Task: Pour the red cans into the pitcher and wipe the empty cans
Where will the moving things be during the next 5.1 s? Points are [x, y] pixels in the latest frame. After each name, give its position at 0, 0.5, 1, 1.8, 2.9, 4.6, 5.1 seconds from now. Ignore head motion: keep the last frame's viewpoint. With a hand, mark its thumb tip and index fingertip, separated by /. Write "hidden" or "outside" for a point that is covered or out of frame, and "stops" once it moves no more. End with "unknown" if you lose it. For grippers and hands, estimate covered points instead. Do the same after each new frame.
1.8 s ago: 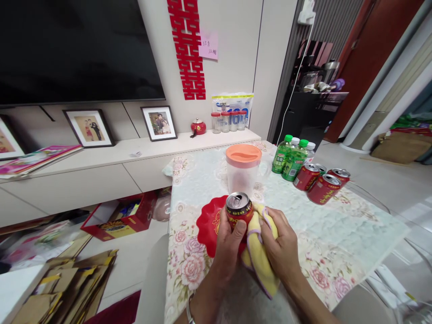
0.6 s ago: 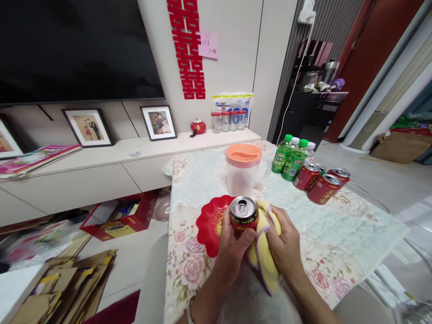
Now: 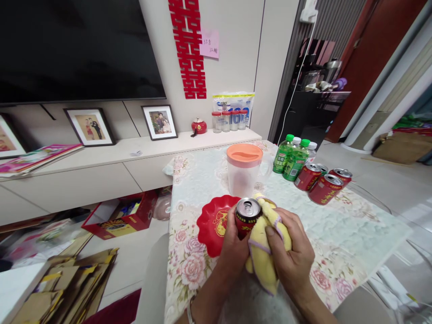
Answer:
red drink can: [246, 220] [253, 225] [235, 214] [248, 224] [258, 229] [250, 225] [254, 226]
yellow cloth with purple trim: [265, 244] [274, 242] [260, 248] [269, 242] [284, 234] [299, 271] [299, 273]
left hand: [262, 228]/[244, 204] [266, 237]/[251, 206] [243, 215]/[235, 202] [264, 233]/[245, 208] [277, 248]/[257, 210] [263, 233]/[243, 207] [265, 239]/[247, 209]
right hand: [269, 226]/[269, 213] [276, 215]/[272, 207] [259, 222]/[256, 208] [271, 215]/[267, 208] [284, 213]/[284, 205] [280, 233]/[264, 232] unknown

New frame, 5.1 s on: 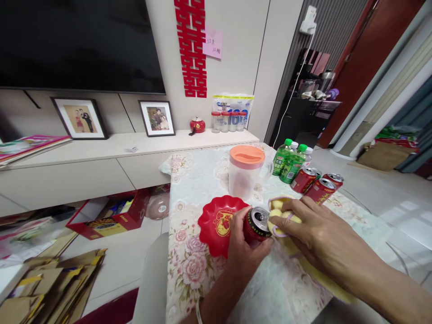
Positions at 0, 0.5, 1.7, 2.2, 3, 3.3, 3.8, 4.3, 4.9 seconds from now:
red drink can: [257, 226] [263, 238] [301, 263] [324, 223] [348, 205] [347, 206] [346, 202] [343, 198] [343, 198]
yellow cloth with purple trim: [297, 270] [294, 272] [302, 252] stops
left hand: [268, 238]/[251, 209] [283, 255]/[260, 213] [283, 258]/[305, 242] [282, 246]/[287, 244] [296, 275]/[287, 250] [295, 277]/[286, 250] [296, 280]/[285, 249] [290, 285]/[284, 250] [289, 287]/[283, 251]

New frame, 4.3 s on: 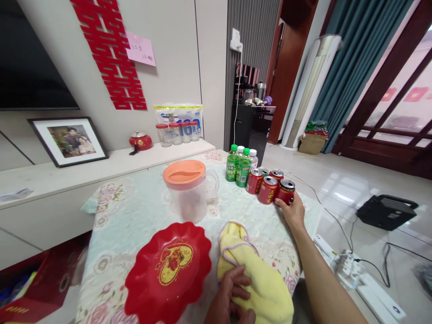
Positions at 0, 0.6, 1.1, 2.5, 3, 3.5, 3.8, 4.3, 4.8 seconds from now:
left hand: [250, 316]/[243, 270] [250, 319]/[243, 270] outside/[246, 269] [257, 323]/[247, 268] [246, 297]/[237, 257] [198, 236]/[188, 219] [187, 215]/[159, 193] [198, 197]/[154, 176] [198, 193]/[153, 173]
right hand: [280, 193]/[284, 192] [279, 194]/[283, 191] [275, 197]/[283, 194] [279, 204]/[289, 199] [277, 205]/[276, 213] [253, 213]/[259, 226] [250, 215]/[257, 227] [245, 217]/[254, 228] [245, 218]/[253, 229]

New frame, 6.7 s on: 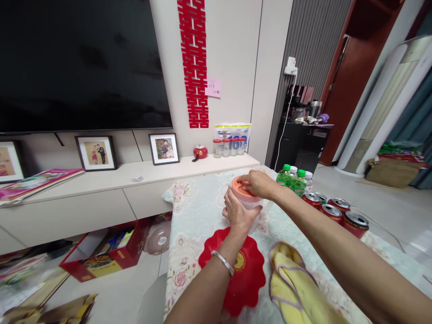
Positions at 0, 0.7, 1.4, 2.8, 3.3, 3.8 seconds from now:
orange pitcher lid: [246, 188] [247, 187] [248, 181] [248, 176] [273, 216] [247, 258]
left hand: [258, 207]/[231, 186] [258, 207]/[232, 186] [257, 207]/[232, 186] [258, 210]/[230, 186] [233, 215]/[222, 196] [260, 303]/[235, 218]
right hand: [240, 188]/[241, 182] [240, 189]/[240, 182] [241, 184]/[243, 179] [244, 171]/[240, 166] [274, 204]/[267, 201] [249, 242]/[239, 245]

